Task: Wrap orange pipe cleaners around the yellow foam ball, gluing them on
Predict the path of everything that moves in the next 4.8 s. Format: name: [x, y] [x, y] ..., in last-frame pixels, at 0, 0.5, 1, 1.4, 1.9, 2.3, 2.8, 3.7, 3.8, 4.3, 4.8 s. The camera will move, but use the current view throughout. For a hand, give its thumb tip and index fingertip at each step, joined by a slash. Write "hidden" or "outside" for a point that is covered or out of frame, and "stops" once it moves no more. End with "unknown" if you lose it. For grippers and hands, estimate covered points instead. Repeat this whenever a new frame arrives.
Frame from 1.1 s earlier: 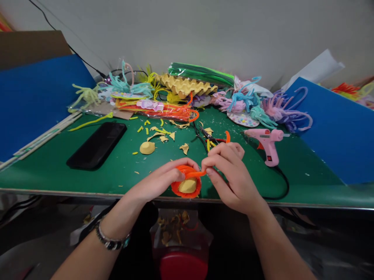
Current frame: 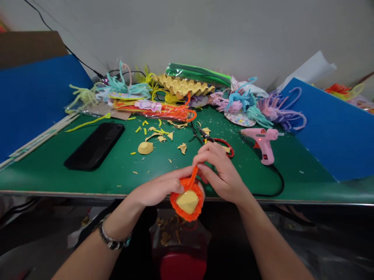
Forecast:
yellow foam ball wrapped in orange pipe cleaner: [188, 200] [189, 175] [189, 170] [180, 159] [179, 159] [179, 161] [178, 161] [176, 155] [176, 156] [175, 155] [174, 153]
pink hot glue gun: [262, 140] [262, 140] [262, 135] [275, 132] [252, 151] [248, 154] [246, 151] [245, 150] [245, 150] [244, 152] [242, 154]
right hand: [198, 162]/[193, 170] [281, 141]/[279, 144] [252, 144]/[267, 135] [246, 143]/[257, 146] [229, 157]/[234, 158] [229, 162]/[235, 162] [233, 164]/[237, 165] [237, 163]/[241, 164] [237, 163]/[241, 165] [229, 161]/[231, 156] [236, 167]/[236, 166]

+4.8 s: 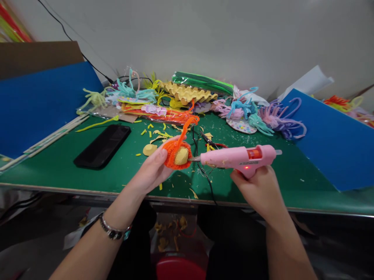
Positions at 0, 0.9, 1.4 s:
pink hot glue gun: [243, 159] [241, 159] [250, 154]
right hand: [237, 171]/[237, 170] [238, 171]/[238, 173] [227, 165]/[237, 175]

